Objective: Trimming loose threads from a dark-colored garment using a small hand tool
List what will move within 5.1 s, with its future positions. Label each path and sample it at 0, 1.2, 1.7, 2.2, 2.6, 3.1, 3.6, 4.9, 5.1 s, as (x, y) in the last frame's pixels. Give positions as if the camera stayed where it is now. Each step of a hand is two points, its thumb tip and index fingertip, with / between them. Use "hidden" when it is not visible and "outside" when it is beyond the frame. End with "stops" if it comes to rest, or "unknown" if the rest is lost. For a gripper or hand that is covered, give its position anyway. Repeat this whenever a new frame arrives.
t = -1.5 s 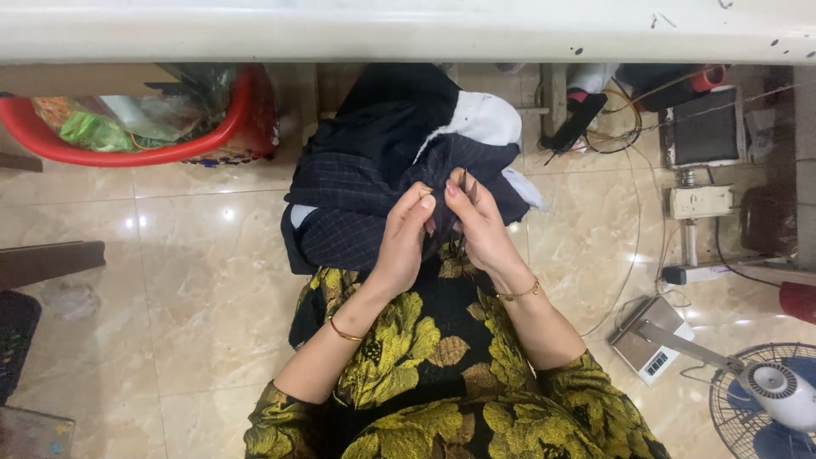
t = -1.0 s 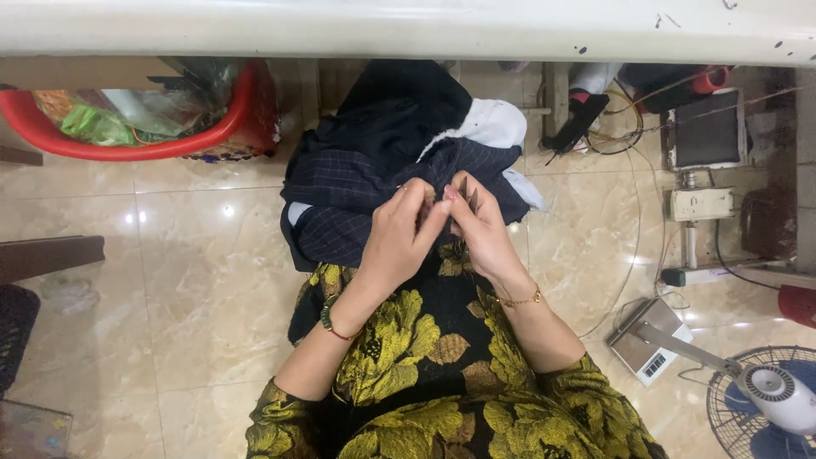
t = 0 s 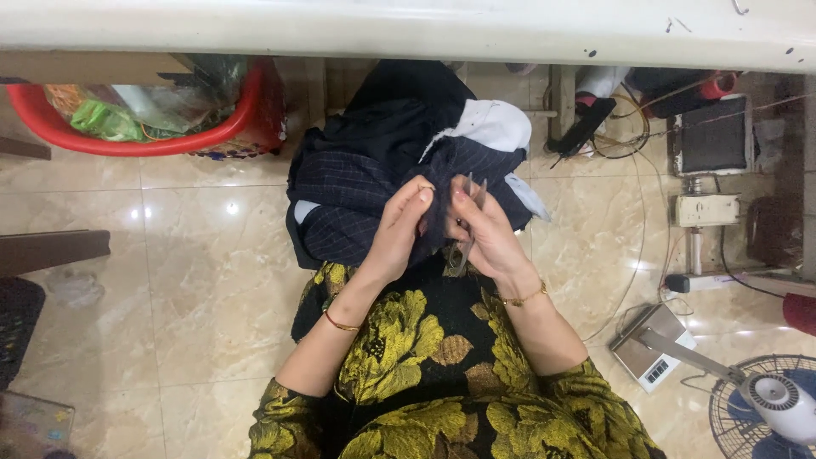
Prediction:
dark navy checked garment: (383, 175) (389, 175) (391, 176) (391, 176) (392, 176) (392, 174) (388, 174) (402, 179) (399, 178)
metal thread snips: (464, 223) (462, 265) (466, 260) (467, 254) (483, 206) (484, 214) (495, 208) (507, 201) (511, 209)
left hand: (428, 191)/(433, 209) (432, 198)/(436, 222) (437, 205)/(441, 230) (437, 206)/(441, 232) (469, 227)/(455, 230) (446, 215)/(441, 203) (431, 209)/(431, 213) (452, 224)/(456, 229) (452, 231)/(454, 230)
right hand: (455, 189)/(450, 190) (465, 237)/(437, 251) (467, 227)/(443, 243) (465, 221)/(450, 248) (464, 201)/(461, 212) (474, 186)/(473, 192) (471, 196)/(468, 193) (483, 186)/(483, 191) (491, 193)/(487, 196)

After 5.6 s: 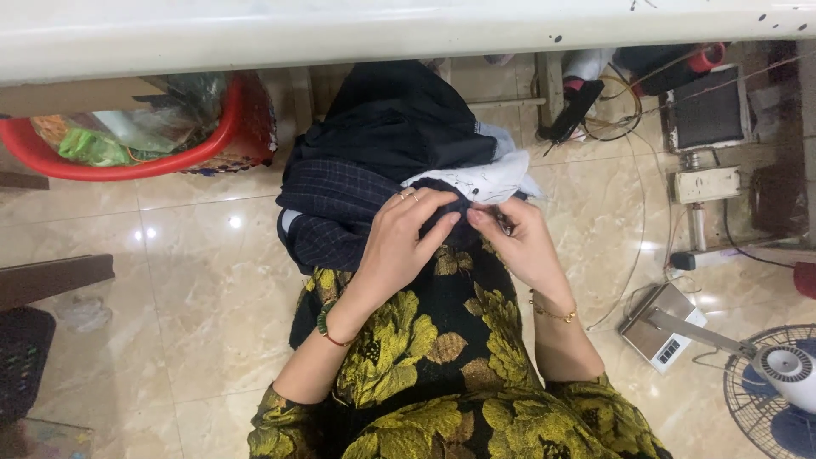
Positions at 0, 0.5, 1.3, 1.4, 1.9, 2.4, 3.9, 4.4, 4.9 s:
dark navy checked garment: (372, 186) (375, 186) (373, 188) (373, 187) (368, 187) (356, 187) (402, 202) (405, 187) (404, 184)
metal thread snips: (502, 222) (516, 211) (495, 223) (496, 222) (501, 212) (497, 212) (493, 263) (496, 233) (483, 228)
left hand: (457, 218)/(458, 201) (471, 219)/(465, 202) (456, 197)/(461, 195) (458, 197)/(461, 196) (455, 199)/(449, 191) (436, 189)/(434, 195) (342, 221)/(355, 215) (428, 137)/(430, 137) (377, 153)/(388, 154)
right hand: (469, 214)/(465, 210) (477, 188)/(480, 188) (460, 208)/(471, 197) (470, 202)/(472, 196) (472, 197)/(470, 204) (478, 193)/(469, 207) (482, 244)/(481, 253) (461, 243)/(476, 242) (454, 238)/(464, 246)

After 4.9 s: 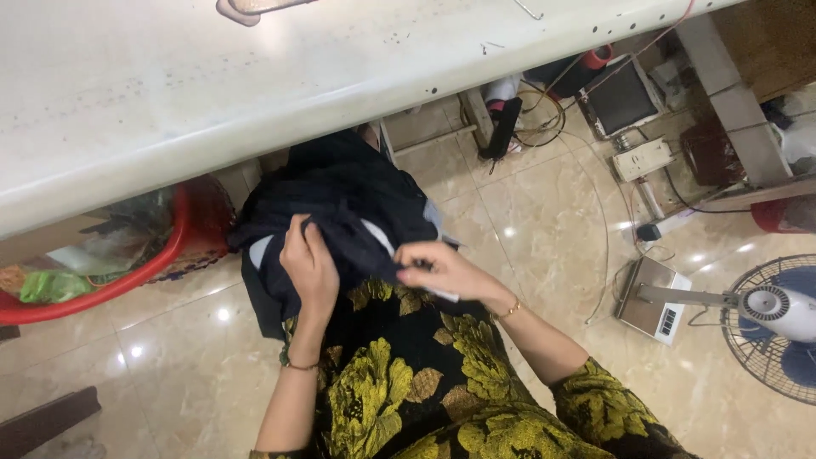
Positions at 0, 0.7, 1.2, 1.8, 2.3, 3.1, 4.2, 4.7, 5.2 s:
dark navy checked garment: (339, 245) (355, 235) (331, 228) (315, 227) (309, 230) (306, 230) (322, 228) (342, 241) (340, 234)
metal thread snips: (422, 264) (412, 247) (431, 247) (440, 262) (436, 265) (442, 261) (427, 266) (465, 281) (449, 250)
left hand: (306, 225)/(319, 222) (353, 192)/(346, 189) (382, 262)/(370, 263) (407, 271)/(388, 273) (393, 266)/(391, 273) (401, 268)/(397, 271) (403, 268)/(389, 279) (438, 278)/(431, 287) (442, 250)/(439, 251)
right hand: (398, 280)/(409, 284) (387, 272)/(397, 269) (398, 258)/(413, 253) (413, 271)/(421, 246) (404, 279)/(405, 258) (415, 270)/(411, 262) (400, 277)/(405, 258) (438, 287)/(436, 283) (446, 256)/(447, 246)

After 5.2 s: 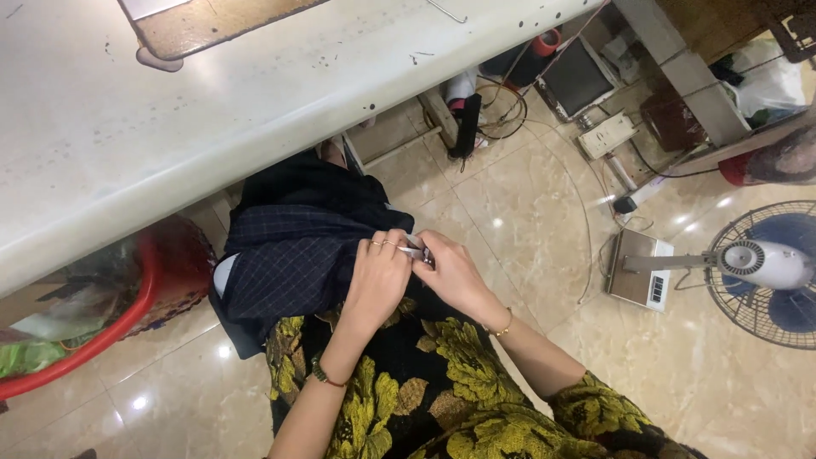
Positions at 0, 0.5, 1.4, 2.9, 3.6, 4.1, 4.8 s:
metal thread snips: (420, 254) (424, 239) (452, 269) (418, 244) (418, 234) (404, 238) (402, 265)
left hand: (410, 255)/(407, 257) (402, 254)/(397, 263) (398, 247)/(394, 259) (394, 242)/(389, 255) (398, 249)/(392, 256) (394, 252)/(390, 258) (385, 260)/(381, 257)
right hand: (417, 261)/(417, 250) (416, 251)/(409, 241) (424, 247)/(426, 278) (419, 237)/(425, 269) (401, 252)/(399, 227) (401, 247)/(403, 231) (401, 258)/(396, 255)

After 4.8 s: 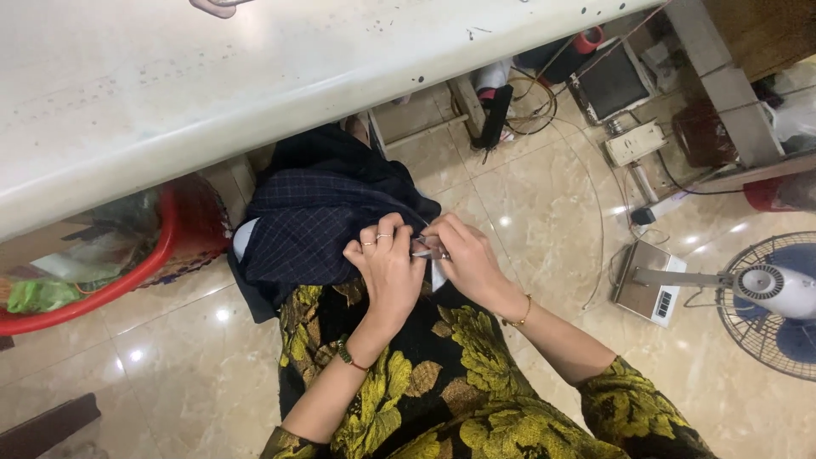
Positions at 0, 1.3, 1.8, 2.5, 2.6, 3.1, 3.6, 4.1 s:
metal thread snips: (431, 251) (445, 232) (444, 232) (442, 239) (441, 237) (447, 238) (454, 247) (440, 231)
left hand: (415, 244)/(411, 240) (423, 226)/(423, 231) stops
right hand: (431, 244)/(426, 240) (456, 232)/(436, 220) (454, 229)/(435, 221) (439, 235)/(436, 222) (441, 233)/(436, 222) stops

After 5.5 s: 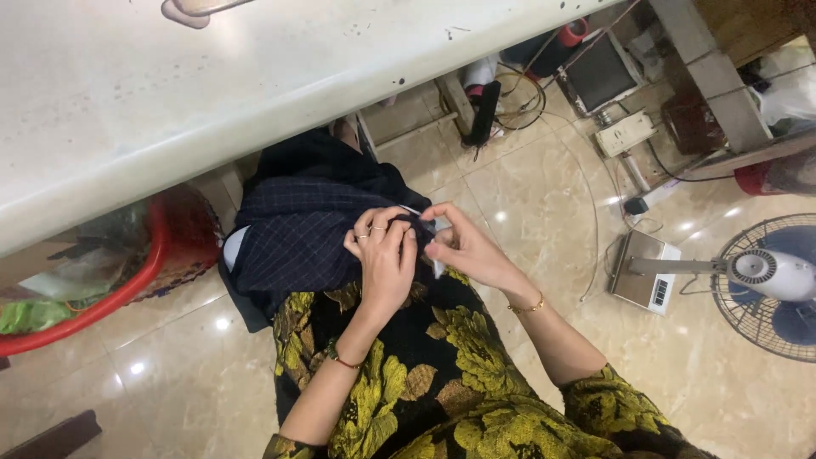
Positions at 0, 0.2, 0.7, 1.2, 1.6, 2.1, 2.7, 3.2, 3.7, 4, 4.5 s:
metal thread snips: (440, 237) (441, 229) (428, 248) (441, 231) (441, 213) (422, 239) (419, 233) (419, 232) (420, 235) (420, 238) (438, 202)
left hand: (412, 232)/(412, 237) (413, 235)/(411, 239) (414, 239)/(407, 245) (409, 235)/(399, 245) (411, 231)/(406, 238) (403, 231)/(401, 241) (404, 233)/(402, 243) (406, 233)/(403, 244) (406, 235)/(402, 242) (404, 236)/(401, 240) (394, 231)/(389, 227)
right hand: (421, 249)/(422, 219) (422, 239)/(419, 223) (425, 240)/(423, 241) (417, 230)/(418, 227) (415, 211)/(414, 211) (425, 246)/(406, 231) (426, 240)/(409, 226) (424, 239)/(408, 225) (418, 225)/(406, 203) (414, 229)/(408, 221) (411, 205)/(410, 199)

